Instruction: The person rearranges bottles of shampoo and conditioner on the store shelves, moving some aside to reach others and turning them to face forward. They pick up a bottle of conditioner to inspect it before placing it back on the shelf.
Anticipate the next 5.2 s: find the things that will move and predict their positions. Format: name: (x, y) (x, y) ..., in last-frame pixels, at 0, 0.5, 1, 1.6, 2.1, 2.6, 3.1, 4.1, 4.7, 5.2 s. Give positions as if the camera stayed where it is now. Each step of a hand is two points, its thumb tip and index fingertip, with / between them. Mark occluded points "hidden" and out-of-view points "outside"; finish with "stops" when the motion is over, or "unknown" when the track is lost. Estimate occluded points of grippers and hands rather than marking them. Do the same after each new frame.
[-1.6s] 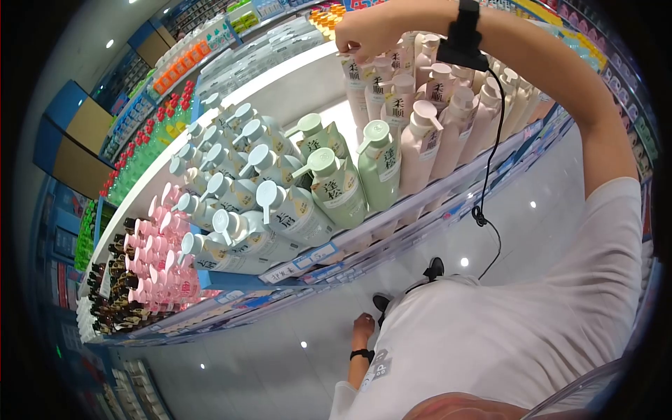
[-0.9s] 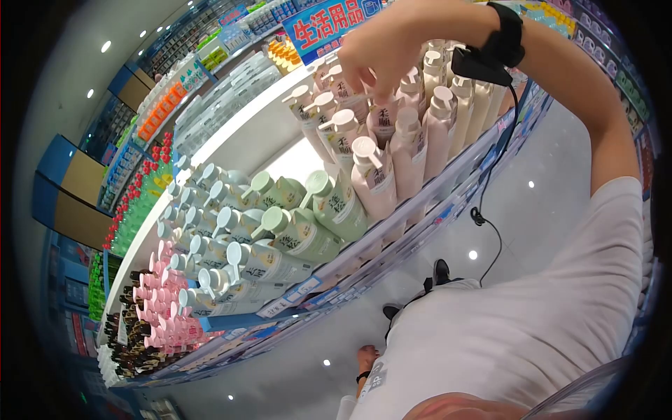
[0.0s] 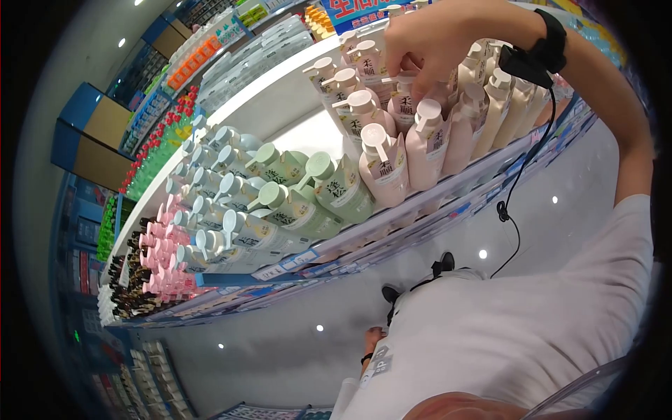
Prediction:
pink pump bottle: (373, 69) (373, 69) (381, 79) (385, 82) (386, 73) stops
pink pump bottle: (352, 50) (352, 50) (352, 50) (352, 50) (352, 50) (359, 58) (366, 67) (364, 57) stops
right hand: (420, 96)/(428, 73) (371, 61)/(369, 51) (381, 65)/(389, 52) (398, 71)/(400, 57) (368, 40)/(349, 38) (366, 47)/(361, 49) (371, 51)/(356, 46) (455, 72)/(441, 67) (446, 64)/(452, 61) (450, 67)/(465, 58)

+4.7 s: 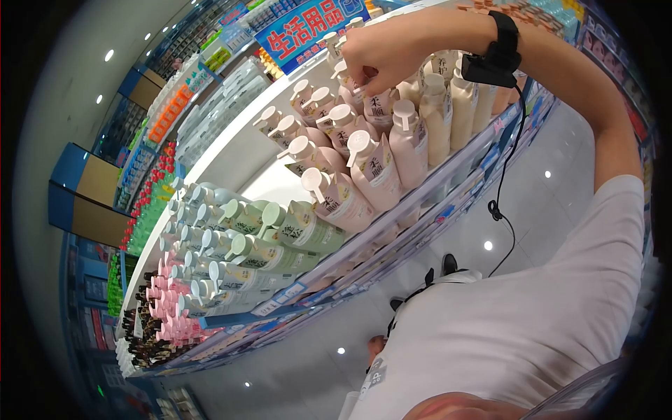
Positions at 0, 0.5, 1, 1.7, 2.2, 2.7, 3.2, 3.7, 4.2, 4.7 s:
left hand: (382, 334)/(383, 335) (381, 334)/(384, 335) (381, 331)/(383, 331) (387, 334)/(383, 333) (382, 333)/(383, 336) (387, 330)/(382, 326) (402, 325)/(399, 322) (407, 314)/(410, 317) (387, 311)/(389, 313) (398, 299)/(401, 302)
right hand: (374, 87)/(382, 81) (377, 90)/(391, 75) (361, 69)/(365, 61) (358, 75)/(358, 69) (356, 77)/(359, 70) (360, 73)/(354, 70) (368, 68)/(360, 64) (421, 58)/(403, 57) (416, 62)/(402, 64) (417, 63)/(406, 63)

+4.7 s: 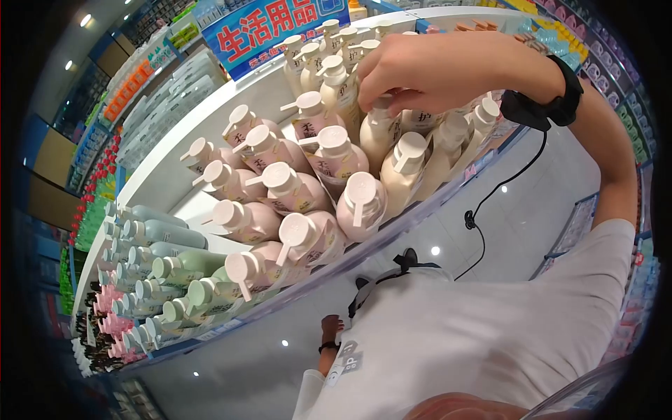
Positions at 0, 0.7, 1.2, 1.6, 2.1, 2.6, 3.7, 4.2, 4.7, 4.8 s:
cream pump bottle: (339, 90) (339, 90) (339, 90) (339, 90) (339, 90) (340, 90) (364, 93) stops
right hand: (397, 108)/(382, 105) (388, 106)/(388, 96) (384, 107)/(397, 90) (377, 101)/(398, 89) (352, 59)/(338, 53) (343, 75)/(338, 68) (352, 71)/(367, 59) (388, 107)/(404, 92) (375, 85)/(383, 79) (382, 66)/(363, 63)

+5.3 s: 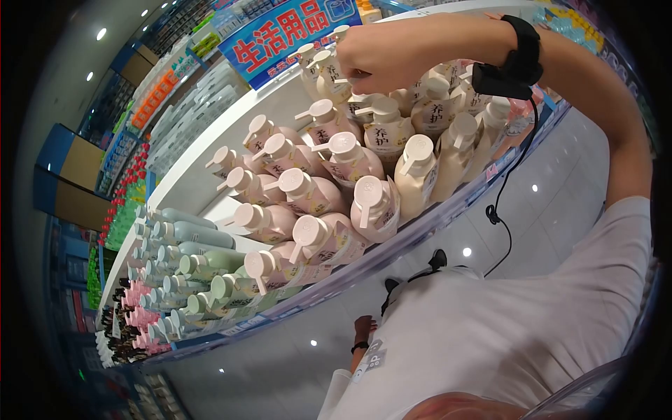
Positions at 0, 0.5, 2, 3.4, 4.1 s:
right hand: (365, 82)/(385, 71) (357, 82)/(373, 75) (346, 74)/(363, 60) (326, 55)/(297, 46) (327, 59)/(315, 64)

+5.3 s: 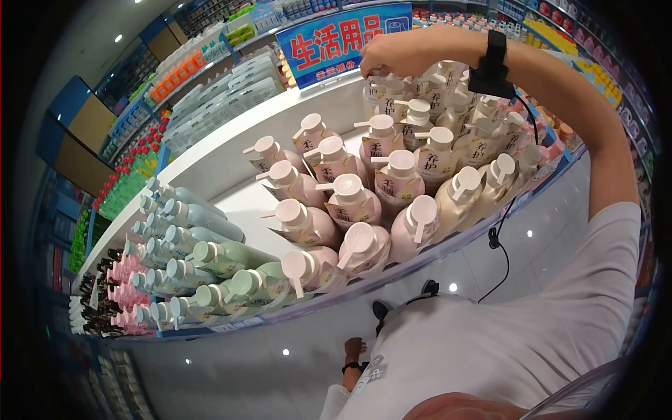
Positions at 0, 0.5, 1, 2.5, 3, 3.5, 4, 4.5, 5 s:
left hand: (359, 337)/(363, 340) (360, 337)/(362, 339) (353, 333)/(356, 335) (388, 325)/(391, 325) (380, 337)/(379, 336) (364, 328)/(367, 332) stops
right hand: (391, 71)/(373, 75) (391, 67)/(370, 69) (455, 54)/(417, 38) (491, 130)/(494, 126) (491, 132)/(496, 129) (490, 130)/(497, 126) (470, 95)/(469, 91) (461, 107)/(458, 98) (461, 108)/(460, 98)

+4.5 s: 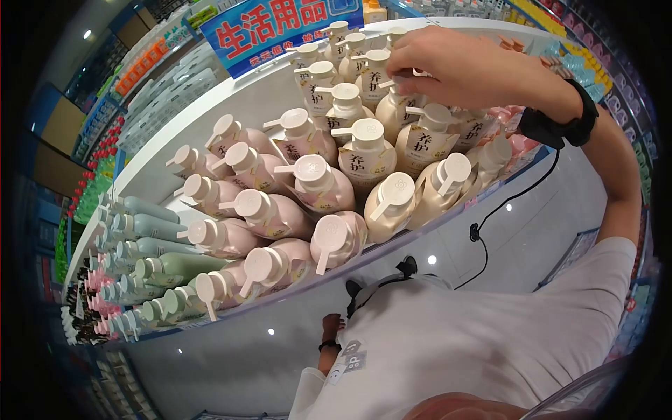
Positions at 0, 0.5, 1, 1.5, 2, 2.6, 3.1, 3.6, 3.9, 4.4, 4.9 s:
right hand: (407, 89)/(405, 77) (408, 90)/(408, 77) (405, 88)/(412, 79) (403, 83)/(425, 81) (390, 52)/(385, 46) (379, 60)/(383, 56) (365, 45)/(345, 39) (360, 44)/(344, 40) (356, 43)/(347, 37) (346, 30)/(331, 24) (341, 31)/(337, 24)

